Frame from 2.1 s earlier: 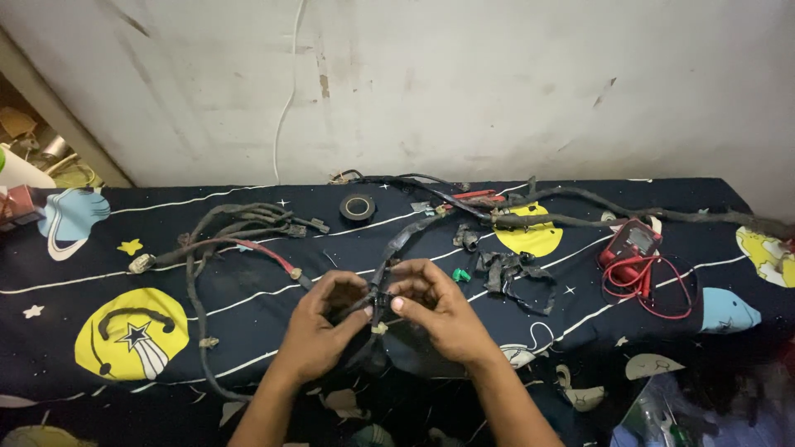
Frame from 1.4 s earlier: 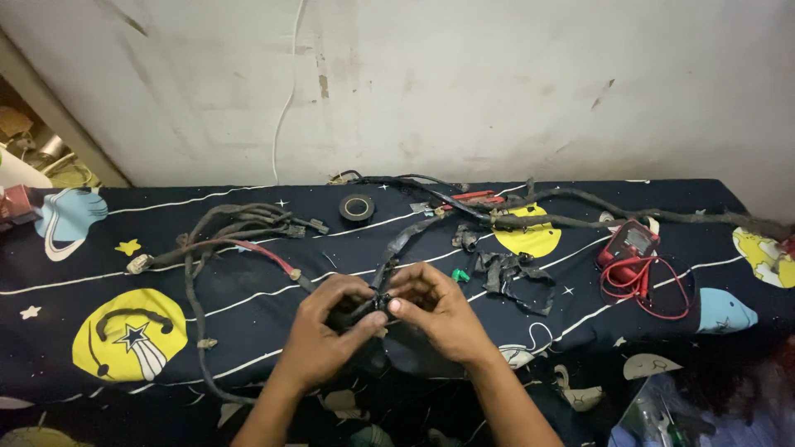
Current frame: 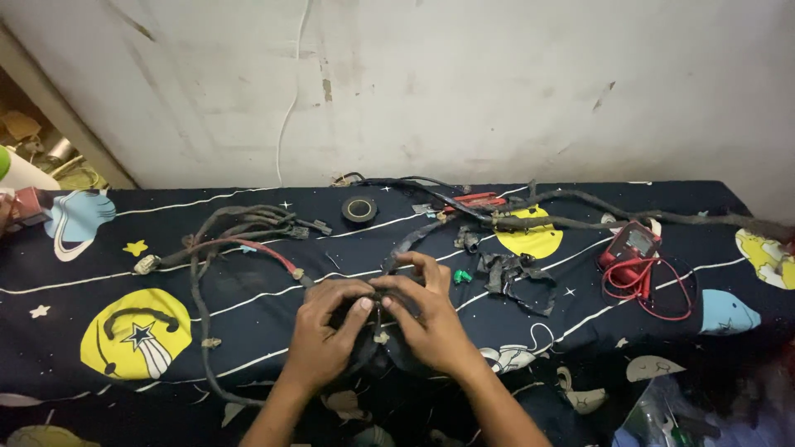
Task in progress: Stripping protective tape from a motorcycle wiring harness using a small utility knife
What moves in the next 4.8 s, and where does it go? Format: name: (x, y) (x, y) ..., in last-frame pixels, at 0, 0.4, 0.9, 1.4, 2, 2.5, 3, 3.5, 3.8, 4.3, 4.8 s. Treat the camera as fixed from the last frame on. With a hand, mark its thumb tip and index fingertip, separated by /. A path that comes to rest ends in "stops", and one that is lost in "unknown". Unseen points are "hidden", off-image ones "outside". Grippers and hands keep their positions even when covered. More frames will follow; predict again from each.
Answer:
left hand: (366, 300)/(372, 298) (357, 296)/(362, 295) (350, 295)/(351, 291) (356, 295)/(359, 290) (362, 302)/(370, 295) (367, 304)/(376, 303) (376, 307)/(377, 307) (364, 299)/(365, 305) (363, 299)/(357, 309) (371, 305)/(372, 311) (373, 304)/(368, 304)
right hand: (385, 299)/(372, 287) (382, 299)/(375, 290) (382, 301)/(375, 291) (387, 299)/(381, 291) (389, 299)/(386, 289) (390, 298)/(387, 288) (391, 302)/(385, 280) (388, 302)/(378, 292) (391, 303)/(382, 293) (392, 303)/(383, 290) (390, 301)/(397, 298)

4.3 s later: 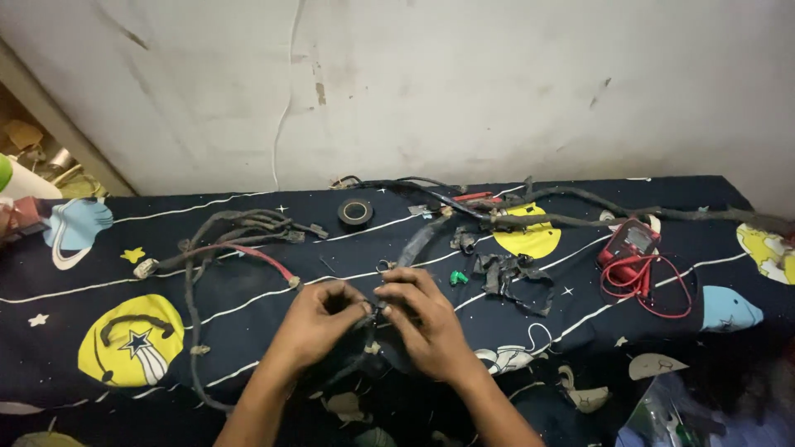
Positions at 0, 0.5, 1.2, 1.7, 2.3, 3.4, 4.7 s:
left hand: (368, 307)/(368, 314) (368, 307)/(364, 306) (382, 340)/(373, 310) (373, 321)/(367, 304) (366, 321)/(367, 304) (368, 320)/(366, 300) (375, 316)/(381, 309)
right hand: (386, 306)/(377, 293) (384, 304)/(392, 301) (386, 301)/(386, 301) (377, 314)/(378, 297) (381, 310)/(397, 319) (393, 311)/(408, 317) (393, 308)/(391, 302)

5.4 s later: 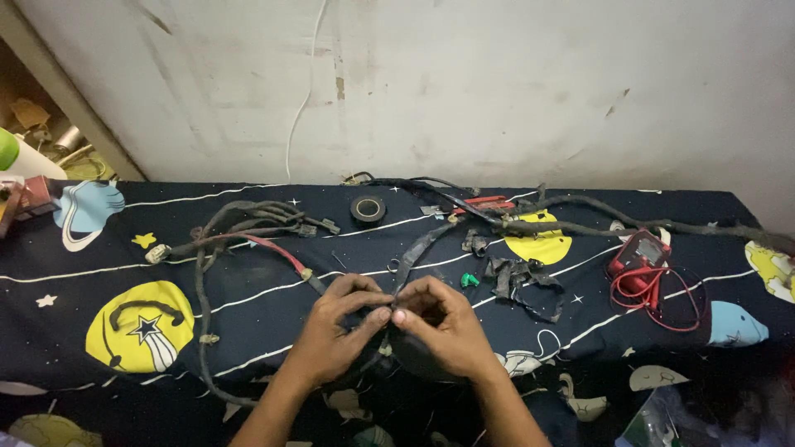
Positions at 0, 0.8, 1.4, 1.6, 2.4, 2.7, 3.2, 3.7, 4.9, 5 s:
right hand: (395, 316)/(400, 304) (409, 300)/(410, 289) (404, 305)/(403, 296) (403, 306)/(400, 297) (406, 307)/(393, 302) (395, 313)/(398, 298) (404, 301)/(405, 290) (399, 311)/(403, 300) (406, 307)/(391, 307) (406, 307)/(392, 303)

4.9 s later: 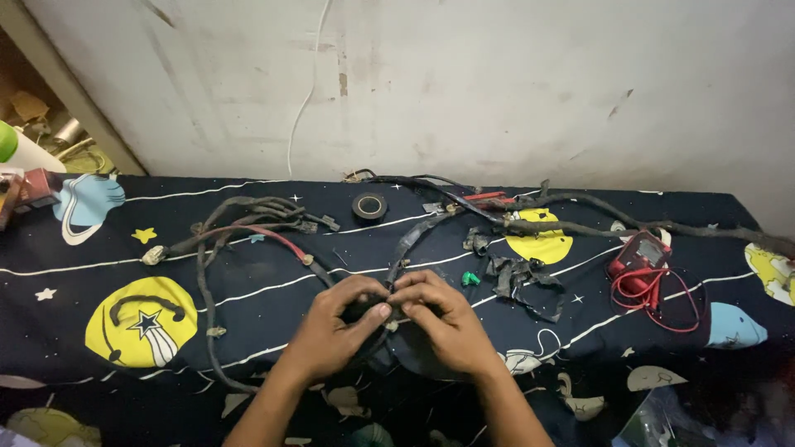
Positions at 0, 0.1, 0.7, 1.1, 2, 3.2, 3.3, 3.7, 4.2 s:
right hand: (408, 305)/(393, 305) (408, 305)/(394, 301) (405, 302)/(404, 269) (410, 304)/(415, 266) (393, 312)/(400, 276) (407, 296)/(406, 299) stops

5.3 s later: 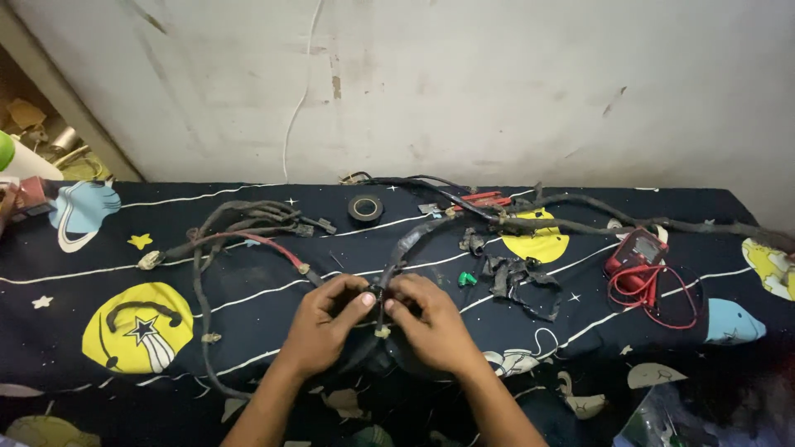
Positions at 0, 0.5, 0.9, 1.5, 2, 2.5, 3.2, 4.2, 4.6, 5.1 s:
left hand: (369, 298)/(372, 294) (368, 290)/(365, 294) (368, 293)/(359, 302) (376, 295)/(369, 302) (372, 302)/(382, 297) (385, 315)/(384, 299) (378, 308)/(380, 293) (391, 317)/(388, 308) (390, 316)/(386, 310) (373, 299)/(372, 297)
right hand: (388, 304)/(384, 294) (386, 302)/(378, 291) (388, 300)/(382, 295) (388, 306)/(383, 296) (390, 303)/(389, 298) (392, 302)/(400, 310) (399, 305)/(393, 307) (392, 308)/(394, 300) (390, 306)/(398, 304) (390, 300)/(393, 290)

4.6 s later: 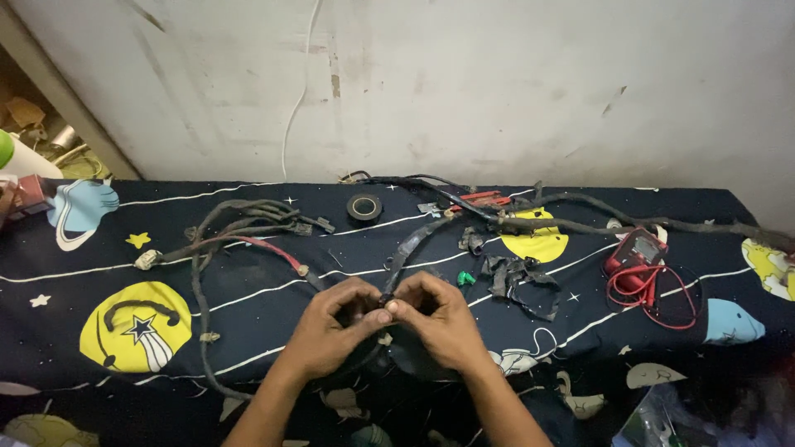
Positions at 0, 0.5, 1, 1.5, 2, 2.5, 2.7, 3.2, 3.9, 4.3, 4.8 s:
left hand: (389, 315)/(385, 309) (372, 298)/(371, 297) (365, 286)/(360, 295) (365, 292)/(371, 278) (364, 289)/(362, 280) (371, 294)/(367, 291) (371, 297)/(371, 292) (381, 310)/(379, 298) (373, 300)/(377, 291) (370, 298)/(374, 293) (382, 314)/(375, 293)
right hand: (388, 305)/(396, 303) (389, 300)/(391, 289) (392, 303)/(390, 267) (388, 305)/(381, 273) (388, 307)/(381, 275) (388, 314)/(386, 270) (382, 320)/(386, 270) (385, 313)/(388, 267) (385, 315)/(389, 268) (383, 315)/(382, 291) (385, 312)/(384, 294)

